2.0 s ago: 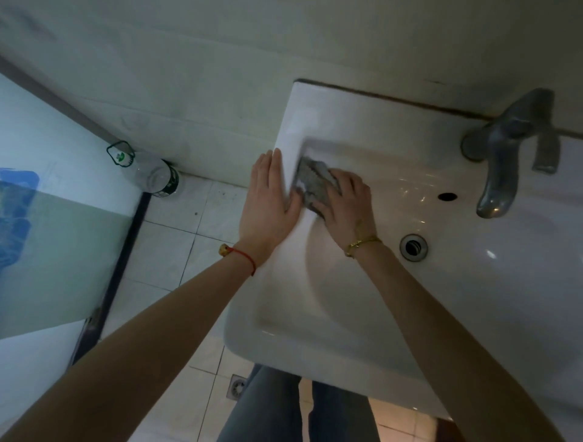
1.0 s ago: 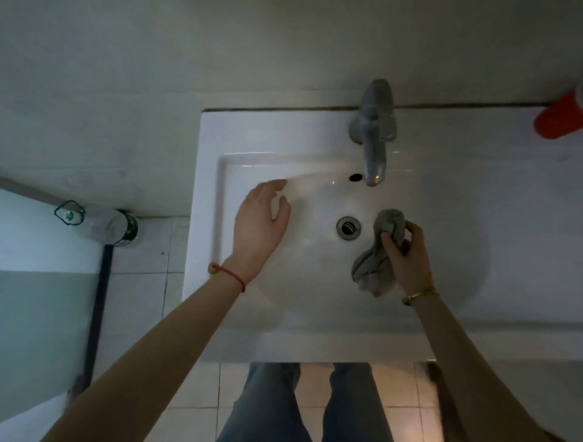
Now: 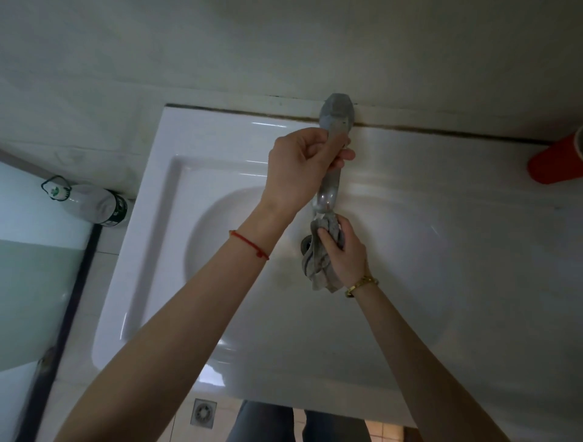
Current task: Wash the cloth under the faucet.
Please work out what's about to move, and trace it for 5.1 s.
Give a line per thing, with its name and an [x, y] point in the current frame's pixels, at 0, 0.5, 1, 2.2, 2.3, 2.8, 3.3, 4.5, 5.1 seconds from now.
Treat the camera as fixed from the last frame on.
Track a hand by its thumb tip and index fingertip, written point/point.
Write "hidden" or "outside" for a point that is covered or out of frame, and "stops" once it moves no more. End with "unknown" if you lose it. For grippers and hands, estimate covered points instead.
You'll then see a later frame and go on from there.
gray cleaning cloth: [320, 253] [314, 242] [319, 234] [321, 240] [324, 239] [315, 228] [319, 237] [326, 234] [301, 211]
left hand: [339, 137]/[343, 151] [305, 208]/[306, 214] [301, 211]/[308, 204] [313, 212]/[311, 204] [322, 216]/[318, 212] [297, 203]/[305, 225] [315, 215]/[314, 214] [308, 204]/[318, 209] [319, 204]/[310, 215]
right hand: [320, 229]/[327, 215] [325, 217]/[319, 222] [331, 216]/[322, 221] [326, 209]/[313, 217] [333, 206]/[330, 213] [325, 218]/[320, 220] [321, 208]/[328, 211] [343, 210]/[316, 212] [326, 208]/[314, 227]

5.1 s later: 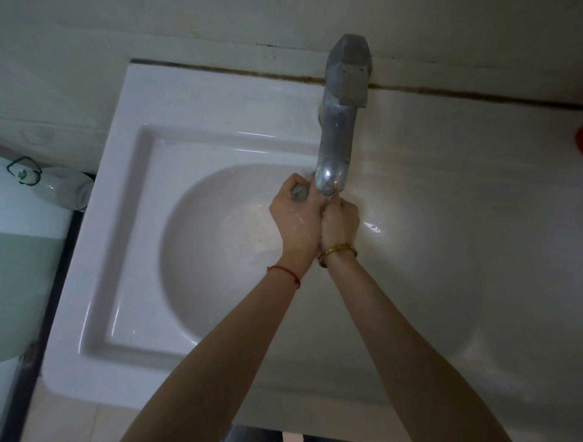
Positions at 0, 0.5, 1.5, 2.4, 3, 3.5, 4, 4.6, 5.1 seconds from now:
gray cleaning cloth: [301, 193] [326, 221] [321, 209] [293, 188] [330, 213] [321, 214] [329, 227] [326, 237] [324, 220]
left hand: [323, 185]/[313, 198] [320, 194]/[320, 189] [306, 183]/[306, 198] [301, 179]/[305, 201] [319, 188]/[324, 194] [308, 196]/[310, 195] [337, 207]/[335, 206] [341, 211]/[336, 222] [330, 196]/[327, 233]
right hand: [330, 191]/[317, 213] [329, 191]/[330, 193] [335, 194]/[325, 211] [336, 194]/[324, 219] [370, 130]/[386, 71] [396, 174]/[389, 134] [341, 198]/[305, 212] [331, 212]/[308, 220] [333, 228]/[326, 236]

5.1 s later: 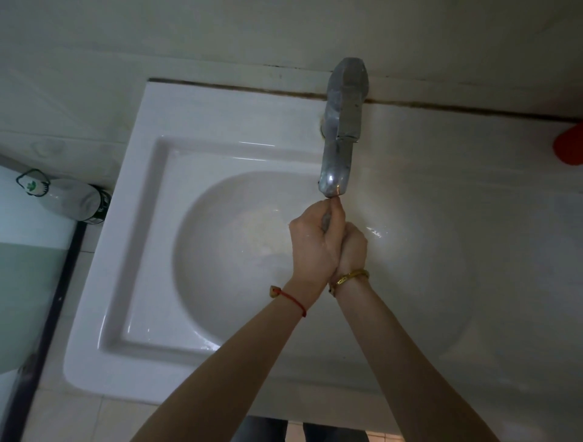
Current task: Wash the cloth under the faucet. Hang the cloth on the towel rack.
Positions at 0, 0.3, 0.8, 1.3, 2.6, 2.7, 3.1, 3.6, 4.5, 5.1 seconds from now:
gray cleaning cloth: [326, 221] [333, 233] [300, 221] [309, 245] [83, 333] outside outside hidden hidden hidden
left hand: [332, 199]/[331, 232] [356, 215]/[342, 227] [322, 207]/[317, 234] [300, 221]/[290, 238] [17, 331]/[61, 304] outside outside unknown
right hand: [334, 230]/[328, 237] [331, 213]/[312, 226] [330, 219]/[323, 245] [324, 223]/[313, 250] [80, 317]/[112, 283] outside/[2, 292] outside unknown

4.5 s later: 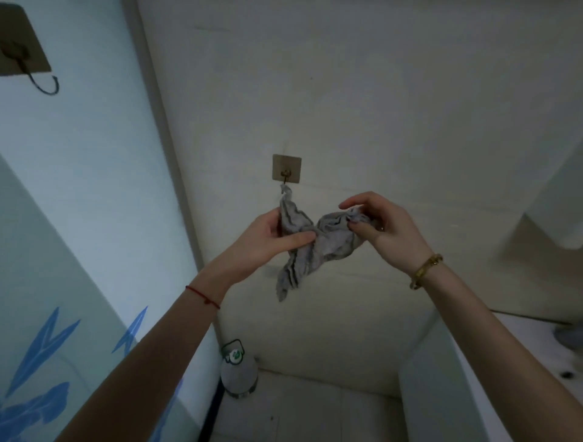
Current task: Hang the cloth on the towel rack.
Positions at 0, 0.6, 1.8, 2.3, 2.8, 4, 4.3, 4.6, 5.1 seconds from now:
gray cleaning cloth: [314, 242] [286, 197] [306, 159] [372, 56] outside outside outside outside outside
left hand: [309, 234]/[308, 225] [253, 147]/[255, 138] outside outside outside unknown
right hand: [350, 222]/[342, 210] [363, 200]/[347, 202] [419, 116]/[422, 121] outside outside unknown

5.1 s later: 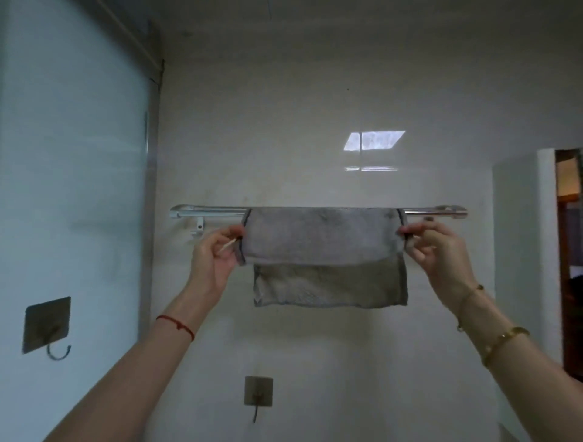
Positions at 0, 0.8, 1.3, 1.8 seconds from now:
left hand: [230, 240]/[243, 231] [255, 277]/[252, 283] [254, 277]/[253, 278] [254, 279]/[239, 275]
right hand: [415, 240]/[410, 230] [396, 278]/[397, 279] [398, 276]/[398, 273] [401, 280]/[404, 277]

